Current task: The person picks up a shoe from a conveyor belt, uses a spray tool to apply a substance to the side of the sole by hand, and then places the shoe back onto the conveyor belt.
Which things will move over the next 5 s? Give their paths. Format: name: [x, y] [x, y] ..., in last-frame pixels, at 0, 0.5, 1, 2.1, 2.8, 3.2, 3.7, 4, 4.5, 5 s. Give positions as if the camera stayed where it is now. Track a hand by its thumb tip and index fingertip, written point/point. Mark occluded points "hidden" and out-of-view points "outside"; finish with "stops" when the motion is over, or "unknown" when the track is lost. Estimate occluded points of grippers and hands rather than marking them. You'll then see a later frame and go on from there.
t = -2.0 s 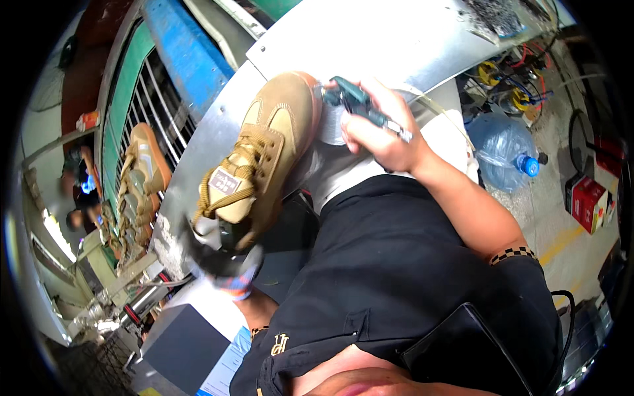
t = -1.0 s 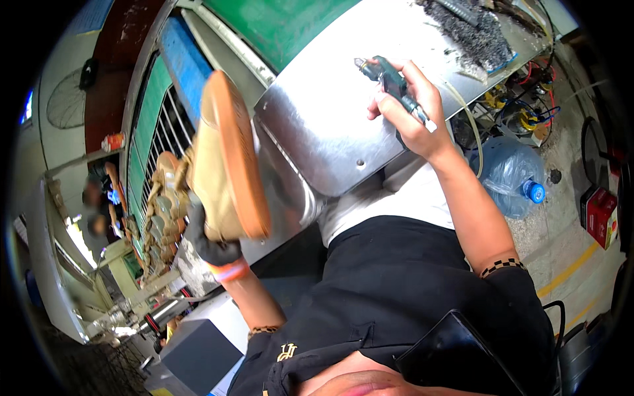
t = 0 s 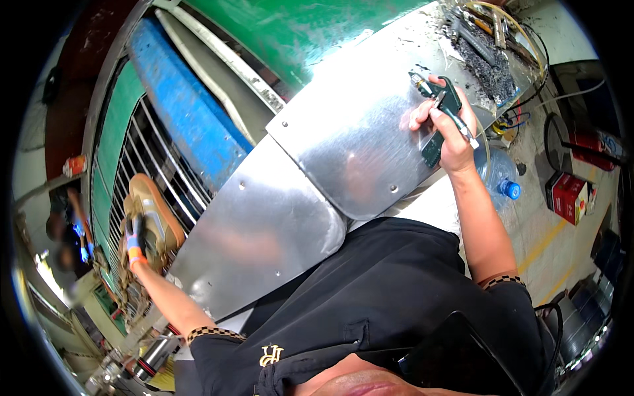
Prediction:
dark green spray gun: [442, 102] [437, 95] [429, 98] [304, 209] [343, 210] [345, 198] [313, 201] [316, 214] [346, 224] [394, 218]
tan sneaker with gum sole: [154, 213] [218, 317] [282, 327] [246, 283] [265, 265] [235, 214] [242, 234] [263, 241] [280, 235] [295, 247]
left hand: [138, 218]/[132, 213] [185, 275]/[186, 272] [301, 238]/[291, 201] [142, 224]/[98, 164] [124, 206]/[116, 155] [138, 219]/[140, 189] [208, 294]/[210, 272] [263, 302]/[279, 282] [289, 278]/[327, 253] [317, 238]/[374, 210]
right hand: [436, 109]/[427, 82] [429, 104]/[421, 74] [423, 107]/[413, 78] [300, 227]/[243, 198] [338, 218]/[317, 194] [340, 213]/[321, 189] [310, 212]/[298, 188] [314, 230]/[302, 202] [342, 239]/[322, 221] [389, 240]/[371, 222]

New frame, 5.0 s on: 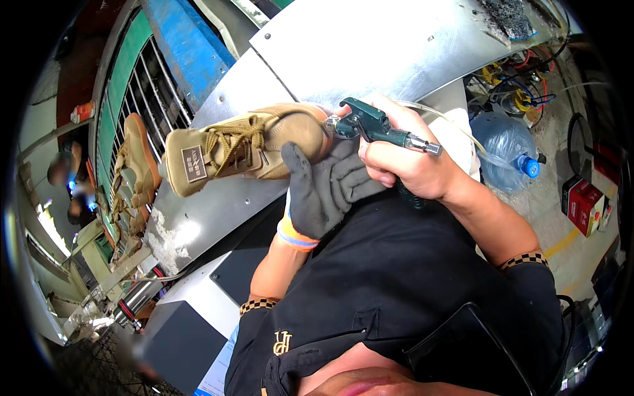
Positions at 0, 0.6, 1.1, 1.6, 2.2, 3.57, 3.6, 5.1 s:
dark green spray gun: [374, 127] [355, 128] [326, 88] [360, 99] [430, 4] [447, 0] outside [188, 60]
tan sneaker with gum sole: [250, 147] [246, 142] [249, 157] [245, 162] outside hidden hidden hidden
tan sneaker with gum sole: [138, 156] [138, 156] [138, 156] [138, 156] [138, 156] [202, 155] [203, 157] [183, 124]
left hand: [279, 143]/[363, 135] [228, 247]/[216, 188] [236, 227]/[203, 219] [241, 238]/[201, 217] unknown
right hand: [364, 151]/[345, 130] [350, 143]/[335, 110] [318, 109]/[296, 87] [353, 117]/[328, 85] [422, 5]/outside [435, 0]/outside [435, 1]/outside [187, 104]/[139, 54]

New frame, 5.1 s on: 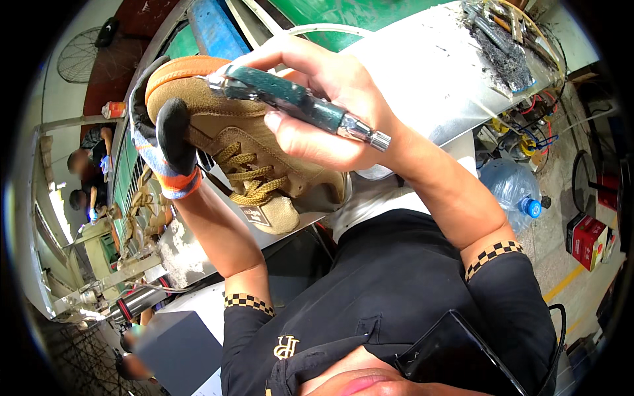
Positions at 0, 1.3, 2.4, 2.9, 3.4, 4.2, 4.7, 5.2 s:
dark green spray gun: [285, 97] [355, 154] [336, 163] [366, 193] [402, 183] [394, 159] [366, 153] [435, 80]
tan sneaker with gum sole: [243, 144] [239, 161] [271, 179] [280, 171] [294, 180] [290, 176] [284, 181] [251, 166]
left hand: [167, 101]/[159, 62] [162, 150]/[178, 127] [268, 240]/[300, 227] [284, 225]/[334, 215] [322, 188]/[387, 185] [242, 233]/[208, 208] [281, 249]/[240, 227] [256, 234]/[220, 208]
right hand: [279, 130]/[245, 78] [347, 165]/[333, 142] [328, 177]/[320, 151] [363, 209]/[349, 185] [396, 199]/[380, 175] [385, 173]/[372, 147] [360, 165]/[348, 138] [425, 89]/[414, 61]

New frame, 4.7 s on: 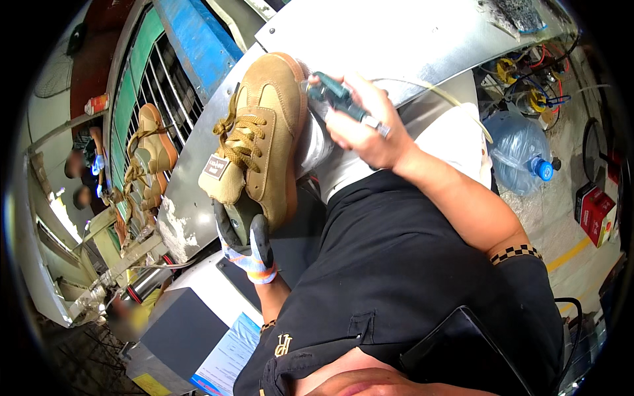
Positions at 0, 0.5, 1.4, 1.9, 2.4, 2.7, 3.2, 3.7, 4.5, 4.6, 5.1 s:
dark green spray gun: [339, 99] [419, 9] outside outside outside outside [449, 36] [230, 25] [352, 92] [357, 89] [317, 96]
tan sneaker with gum sole: [260, 141] [221, 126] hidden hidden hidden hidden hidden hidden hidden hidden hidden
tan sneaker with gum sole: [154, 141] [154, 141] [154, 141] [151, 130] [231, 140] [249, 123] [199, 124] [182, 92] [221, 100] [224, 102] [231, 132]
left hand: [257, 216]/[214, 198] [226, 204]/[186, 182] [155, 64]/[146, 62] [132, 142]/[138, 143] [247, 194]/[223, 164] [275, 119]/[257, 65] [108, 131]/[94, 96] [107, 80]/[107, 46] [120, 103]/[146, 70] [130, 108]/[155, 76] [183, 189]/[198, 169]
right hand: [331, 114]/[316, 84] [405, 18]/outside [435, 2]/outside outside outside outside [439, 53]/[422, 15] [222, 66]/[175, 24] [343, 113]/[319, 81] [348, 109]/[326, 79] [305, 113]/[303, 82]

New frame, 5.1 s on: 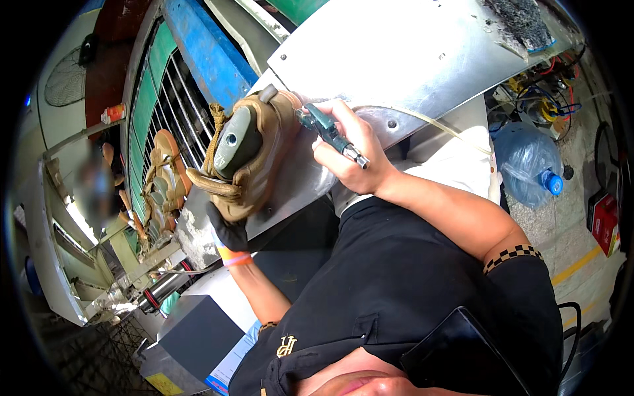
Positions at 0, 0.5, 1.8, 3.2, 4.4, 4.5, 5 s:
dark green spray gun: [327, 129] [328, 159] [377, 117] [436, 31] [448, 23] [448, 26] [492, 55]
tan sneaker with gum sole: [248, 153] [274, 161] [283, 162] [283, 162] hidden hidden hidden
tan sneaker with gum sole: [169, 168] [169, 168] [169, 168] [169, 168] [222, 174] [221, 176] [206, 210]
left hand: [204, 206]/[217, 187] [267, 229]/[303, 218] [279, 254]/[214, 233] outside [239, 213]/[222, 204] [248, 223]/[226, 197] [185, 179]/[141, 179]
right hand: [316, 147]/[313, 114] [324, 173]/[312, 144] [365, 134]/[347, 107] [423, 39]/[417, 14] [434, 28]/[428, 0] [432, 28]/[426, 0] [476, 55]/[474, 26]

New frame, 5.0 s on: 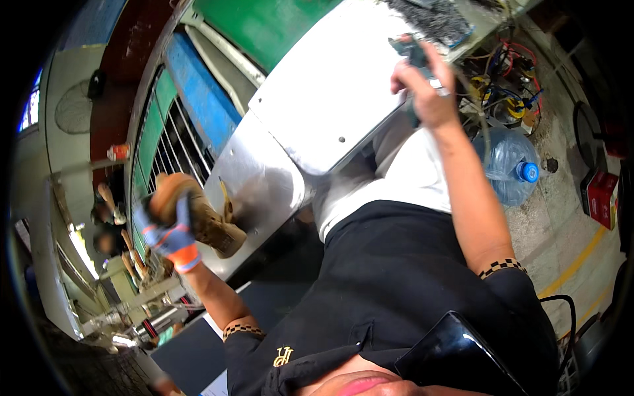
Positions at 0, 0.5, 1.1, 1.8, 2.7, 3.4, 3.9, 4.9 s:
dark green spray gun: [418, 61] [336, 117] [258, 135] [304, 149] [291, 163] [341, 178] [339, 166] [364, 113]
tan sneaker with gum sole: [196, 213] [210, 160] [216, 151] [230, 174] [257, 182] [263, 165] [264, 161] [270, 97]
left hand: [182, 193]/[146, 188] [129, 168]/[126, 134] [135, 144]/[141, 120] [179, 186]/[183, 173] [253, 241]/[284, 227] [269, 210]/[321, 203] [270, 208]/[327, 205] [308, 94]/[366, 91]
right hand: [402, 65]/[401, 42] [330, 134]/[308, 104] [257, 150]/[230, 129] [294, 161]/[282, 143] [285, 175]/[277, 150] [336, 195]/[320, 178] [333, 176]/[325, 177] [349, 123]/[345, 93]

